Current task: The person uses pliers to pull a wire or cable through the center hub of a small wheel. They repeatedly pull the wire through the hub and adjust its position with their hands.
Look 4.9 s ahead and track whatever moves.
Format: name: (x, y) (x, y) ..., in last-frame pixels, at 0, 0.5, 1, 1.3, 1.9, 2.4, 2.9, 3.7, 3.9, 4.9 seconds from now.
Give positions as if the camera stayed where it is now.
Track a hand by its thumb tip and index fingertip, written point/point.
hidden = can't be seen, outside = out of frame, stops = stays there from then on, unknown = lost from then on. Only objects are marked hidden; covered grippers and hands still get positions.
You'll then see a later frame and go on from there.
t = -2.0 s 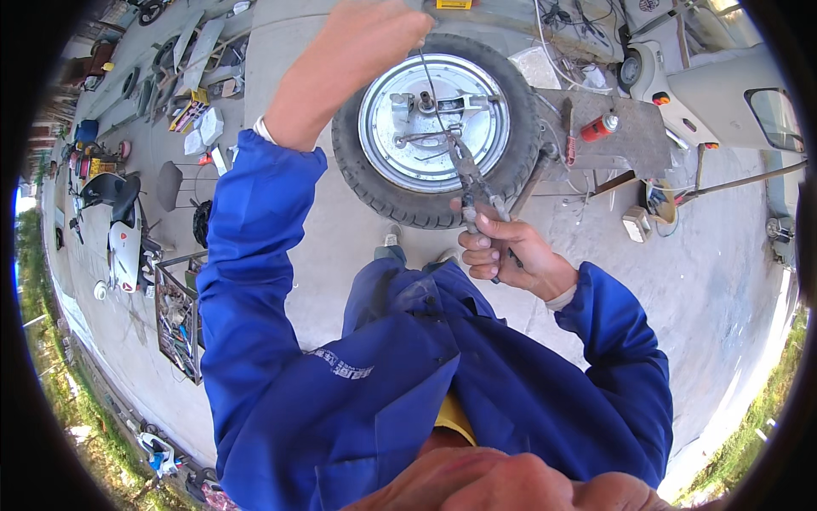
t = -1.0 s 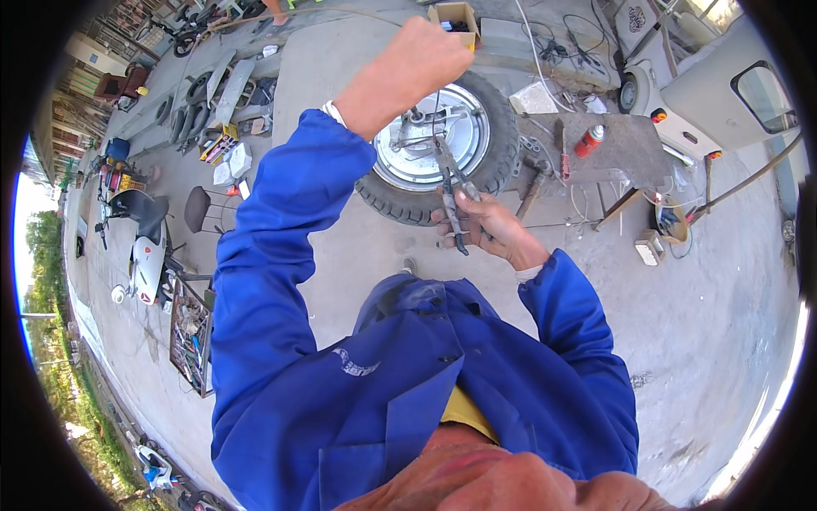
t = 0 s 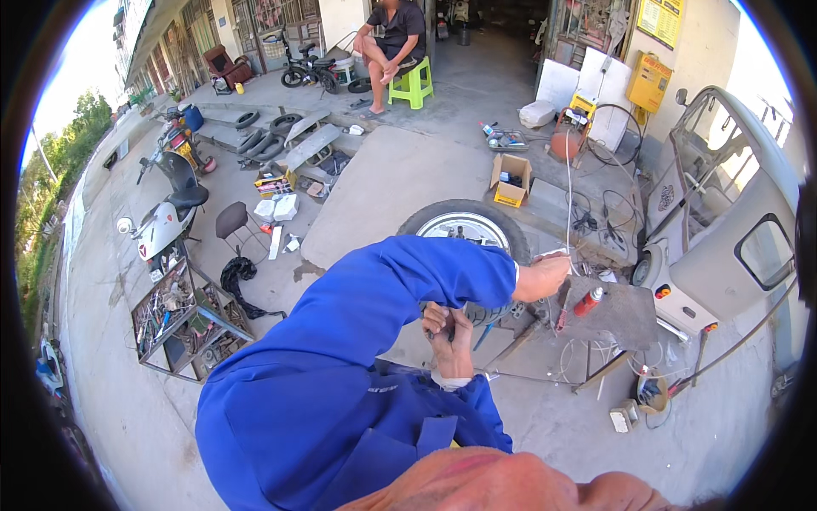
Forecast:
metal pliers: (449, 327) (466, 290) (472, 298) (456, 304) (454, 314) (488, 305) (490, 297) (495, 303) stops
long thin metal wire: (562, 271) (548, 261) stops
left hand: (535, 275)/(534, 270) (459, 262)/(470, 245) (457, 268)/(472, 255) (456, 272)/(470, 256) (455, 274)/(471, 257) (457, 320)/(471, 305) (484, 307)/(500, 314) (488, 307)/(503, 310) (499, 313)/(507, 315) (457, 291)/(459, 279)
right hand: (458, 299)/(449, 313) (468, 301)/(449, 294) (477, 310)/(457, 300) (457, 306)/(444, 297) (439, 319)/(445, 314) (482, 340)/(500, 311) (491, 335)/(506, 302) (491, 336)/(513, 320) (489, 334)/(507, 316) (495, 329)/(509, 331)

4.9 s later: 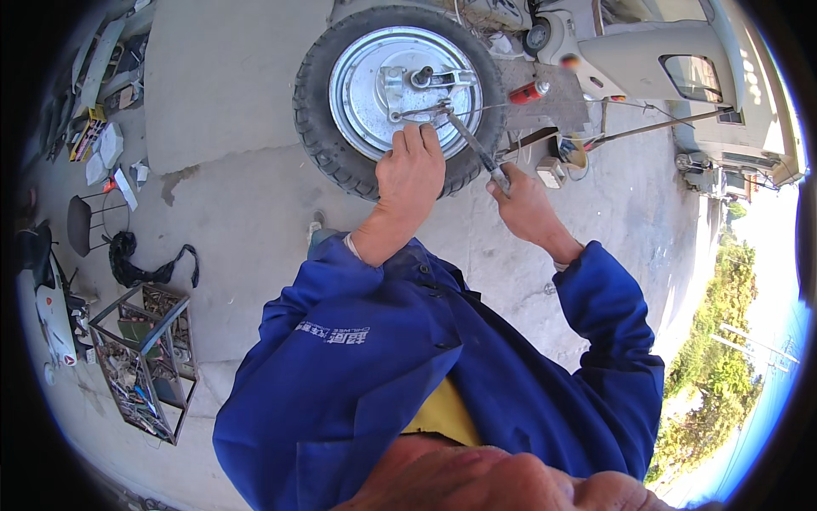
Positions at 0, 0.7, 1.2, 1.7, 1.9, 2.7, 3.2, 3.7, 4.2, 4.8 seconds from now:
metal pliers: (479, 151) (477, 156) (465, 159) (453, 158) (453, 155) (479, 186) (483, 178) (535, 167) (475, 174) (454, 164)
left hand: (422, 151)/(420, 135) (485, 166)/(498, 158) (487, 168)/(487, 177) (481, 165)/(470, 179) (479, 166)/(467, 182) (415, 128)/(426, 102) (369, 109)/(333, 63) (310, 77)/(305, 88) (307, 78)/(293, 91) (443, 171)/(437, 147)
right hand: (489, 185)/(499, 177) (483, 192)/(490, 185) (465, 198)/(464, 183) (450, 193)/(459, 202) (451, 192)/(462, 203) (475, 205)/(462, 212) (476, 193)/(467, 190) (514, 178)/(515, 173) (467, 190)/(454, 193) (463, 183)/(448, 178)

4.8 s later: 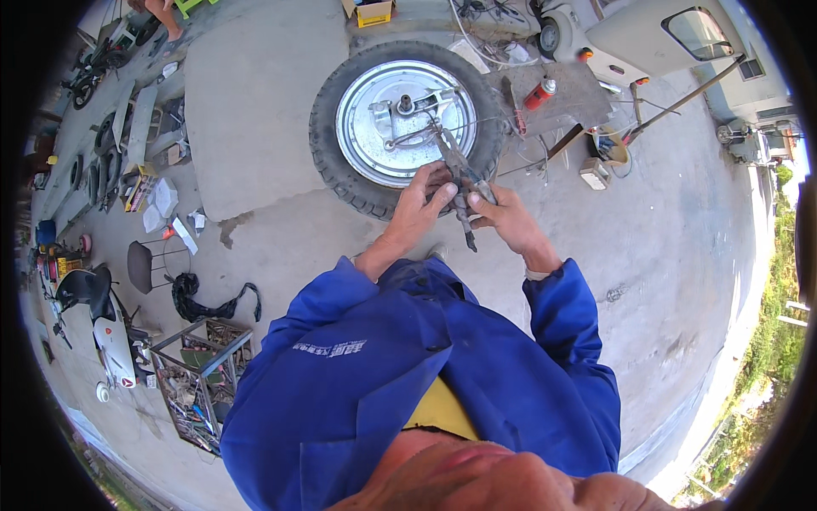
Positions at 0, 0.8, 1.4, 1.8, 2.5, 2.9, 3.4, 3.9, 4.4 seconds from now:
metal pliers: (461, 176) (566, 238) (546, 215) (540, 174) (494, 149) (490, 153) (483, 148) (495, 151) (498, 154)
long thin metal wire: (536, 111) (528, 114) (531, 193) (519, 228) (511, 226) (499, 225) (506, 213) (504, 204) (476, 251)
left hand: (450, 184)/(444, 164) (546, 144)/(535, 117) (529, 211)/(529, 204) (516, 232)/(514, 230) (517, 243)/(523, 225) (516, 238)/(523, 214) (517, 206)/(509, 205) (507, 191)/(514, 199) (479, 218)/(485, 228)
right hand: (471, 192)/(460, 191) (571, 254)/(555, 237) (551, 250)/(534, 227) (549, 217)/(548, 182) (527, 172)/(515, 135) (518, 176)/(508, 137) (509, 176)/(498, 131) (521, 174)/(517, 135) (527, 179)/(525, 147)

